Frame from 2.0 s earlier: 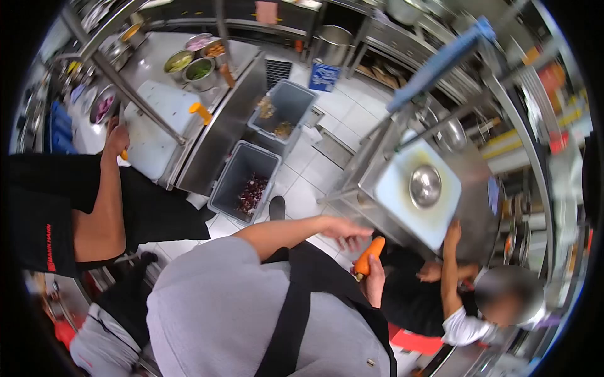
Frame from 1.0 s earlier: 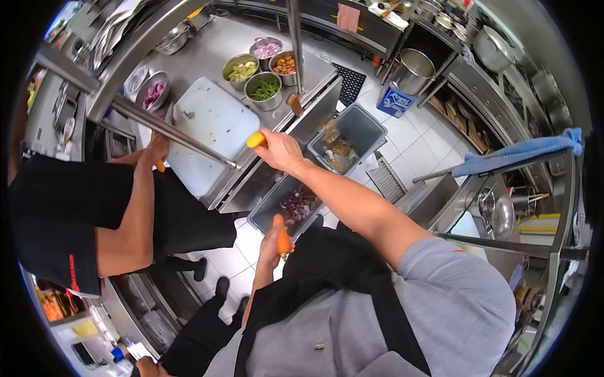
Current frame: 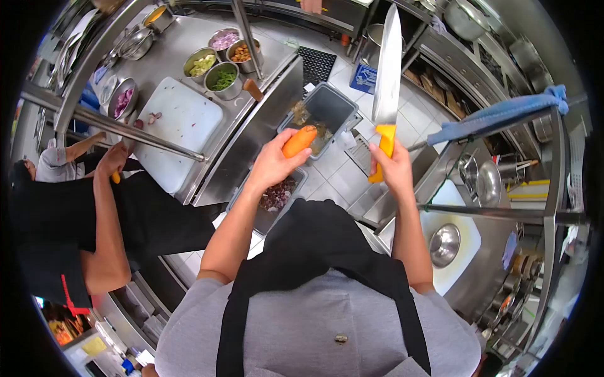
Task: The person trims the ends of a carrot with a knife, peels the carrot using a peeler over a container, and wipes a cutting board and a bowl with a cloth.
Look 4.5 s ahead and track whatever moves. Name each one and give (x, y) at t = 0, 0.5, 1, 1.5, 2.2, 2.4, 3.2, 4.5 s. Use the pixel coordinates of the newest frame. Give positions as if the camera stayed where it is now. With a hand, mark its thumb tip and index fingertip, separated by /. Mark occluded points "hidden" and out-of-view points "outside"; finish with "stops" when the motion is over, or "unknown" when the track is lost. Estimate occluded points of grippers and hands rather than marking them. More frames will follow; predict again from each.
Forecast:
carrot: (299, 141) (314, 140) (305, 139) (299, 132) (301, 129) (297, 130) (306, 131) (295, 160)
large yellow-handled knife: (387, 94) (303, 118) (298, 118) (301, 116) (313, 127) (323, 115) (275, 117) (334, 118)
left hand: (309, 151)/(301, 139) (321, 149)/(310, 134) (312, 144)/(301, 128) (310, 138)/(300, 122) (308, 136)/(299, 122) (306, 137)/(295, 122) (311, 142)/(302, 121) (320, 164)/(308, 140)
right hand: (371, 146)/(372, 136) (341, 163)/(349, 163) (336, 158)/(342, 157) (332, 153)/(337, 153) (335, 150)/(339, 149) (346, 154)/(347, 154) (329, 156)/(335, 157) (351, 160)/(354, 162)

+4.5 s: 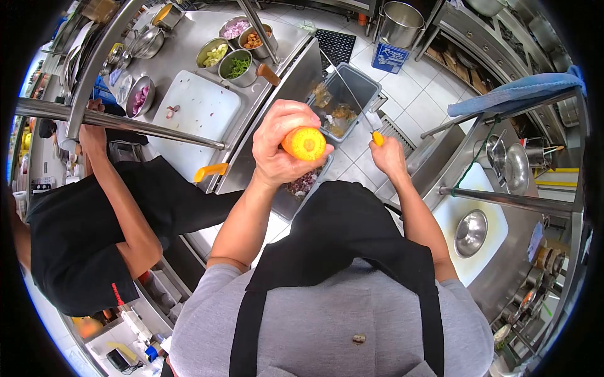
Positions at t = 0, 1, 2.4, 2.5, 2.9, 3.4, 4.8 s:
carrot: (304, 143) (334, 111) stops
large yellow-handled knife: (354, 99) (289, 109) (309, 110) (299, 113) (293, 111) (293, 112) (285, 115)
left hand: (332, 147)/(315, 121) (336, 130)/(331, 106) (342, 132)/(333, 113) (341, 132)/(335, 110) (333, 132)/(329, 109) stops
right hand: (373, 142)/(377, 144) (359, 144)/(368, 143) (367, 150)/(375, 150) (362, 151)/(371, 150) (356, 149)/(365, 148) stops

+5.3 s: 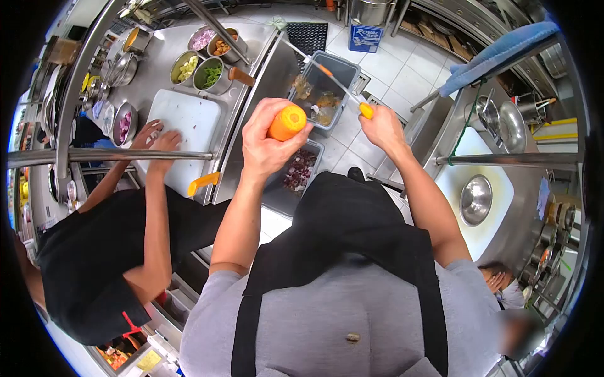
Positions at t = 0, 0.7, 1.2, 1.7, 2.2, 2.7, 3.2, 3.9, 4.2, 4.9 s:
carrot: (288, 123) (290, 135) (279, 109) (303, 105) (298, 124) (319, 131) (318, 116) (314, 113) (305, 117) (296, 117)
large yellow-handled knife: (330, 76) (326, 75) (341, 79) (366, 74) (364, 95) (304, 112) (281, 122) (290, 118) (339, 89) (379, 100)
small carrot end piece: hidden hidden hidden hidden hidden hidden hidden hidden (324, 102) (357, 152)
left hand: (308, 127)/(292, 106) (318, 144)/(302, 117) (246, 96)/(280, 87) (288, 89)/(301, 85) (293, 126)/(300, 115) (333, 147)/(324, 122) (331, 134)/(318, 114) (321, 127)/(312, 107) (323, 124)/(307, 109) (323, 118)/(298, 103)
right hand: (363, 115)/(365, 114) (354, 117)/(357, 118) (356, 124)/(360, 128) (366, 129)/(373, 140) (366, 152)/(372, 157) (351, 147)/(363, 150) (340, 139)/(352, 140) (339, 120)/(350, 120) (366, 116)/(370, 116) (381, 125)/(388, 139)

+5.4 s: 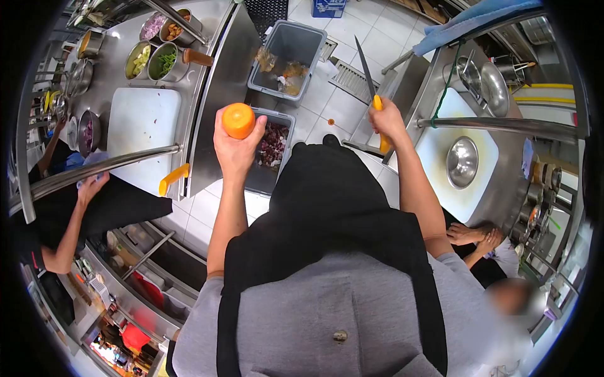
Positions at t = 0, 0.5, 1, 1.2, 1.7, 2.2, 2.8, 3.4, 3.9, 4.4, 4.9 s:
carrot: (238, 121) (258, 160) (281, 183) (282, 181) (281, 173) (262, 170) (248, 184) (285, 139) (389, 169) (425, 190) (460, 279)
large yellow-handled knife: (372, 91) (337, 117) (334, 116) (333, 117) (337, 108) (291, 75) (296, 140) (435, 185) (490, 199) (507, 220) (495, 259)
small carrot end piece: (330, 122) (330, 122) (330, 122) (330, 118) (333, 101) (271, 52) (273, 125) hidden hidden hidden hidden
left hand: (264, 118)/(242, 112) (274, 159)/(260, 155) (295, 185)/(281, 180) (295, 183)/(282, 177) (295, 174)/(281, 170) (278, 174)/(259, 165) (263, 188)/(245, 177) (301, 144)/(292, 137) (400, 178)/(394, 167) (423, 202)/(432, 185) (463, 280)/(463, 274)
right hand: (369, 109)/(373, 112) (340, 127)/(344, 131) (336, 125)/(340, 126) (336, 126)/(339, 127) (338, 121)/(341, 123) (313, 98)/(312, 95) (314, 141)/(317, 146) (460, 222)/(456, 210) (474, 220)/(484, 219) (467, 227)/(476, 223) (387, 283)/(386, 279)

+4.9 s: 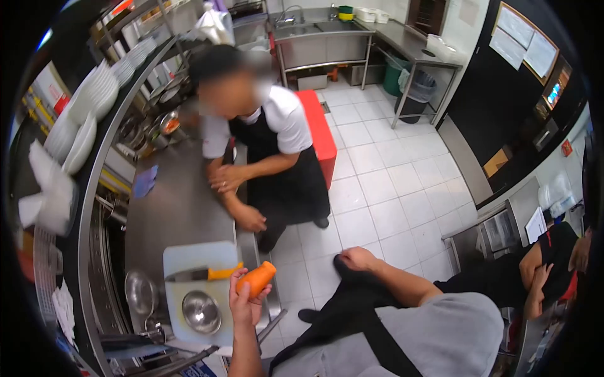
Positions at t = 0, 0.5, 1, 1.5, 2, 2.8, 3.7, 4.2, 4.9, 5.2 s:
carrot: (256, 280) (387, 167) (398, 109) (384, 39) (323, 33) (256, 49) (200, 56) (177, 60) (198, 46) (214, 41)
metal peeler: hidden hidden hidden hidden hidden hidden hidden hidden (139, 27) (154, 23)
left hand: (253, 283)/(250, 274) (384, 165)/(387, 166) (373, 93)/(374, 97) (353, 39)/(356, 44) (317, 33)/(316, 37) (249, 49)/(250, 51) (202, 54)/(194, 59) (176, 59)/(172, 64) (197, 46)/(194, 48) (212, 41)/(210, 44)
right hand: (342, 259)/(342, 259) (401, 165)/(397, 173) (397, 97)/(393, 106) (388, 36)/(381, 39) (327, 27)/(323, 31) (247, 27)/(252, 31) (154, 23)/(152, 24) (134, 60)/(129, 63) (140, 27)/(138, 25) (153, 19)/(152, 17)

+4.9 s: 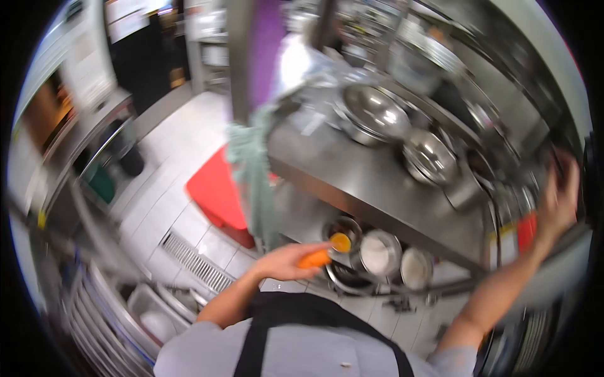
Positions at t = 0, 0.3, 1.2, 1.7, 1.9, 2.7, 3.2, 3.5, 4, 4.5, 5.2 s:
carrot: (315, 259) (257, 240) (148, 204) (133, 186) (129, 168) (123, 80) (121, 67) (117, 65) (101, 73) (97, 76) (95, 79)
metal peeler: (557, 168) (547, 196) (181, 206) (156, 156) (160, 141) (140, 84) (144, 62) (128, 58) (103, 65) (94, 73) (94, 71)
left hand: (317, 271)/(331, 242) (261, 252)/(278, 230) (150, 193)/(156, 198) (132, 176)/(138, 180) (127, 160)/(132, 164) (121, 78)/(125, 78) (118, 65)/(121, 66) (113, 65)/(116, 66) (97, 73)/(99, 74) (94, 76)/(96, 76) (92, 78)/(93, 80)
right hand: (555, 163)/(560, 151) (570, 210)/(580, 208) (175, 198)/(174, 206) (156, 146)/(152, 158) (159, 135)/(157, 140) (138, 80)/(141, 87) (142, 59)/(146, 64) (125, 55)/(129, 58) (100, 66)/(103, 66) (91, 74)/(95, 74) (91, 71)/(94, 72)

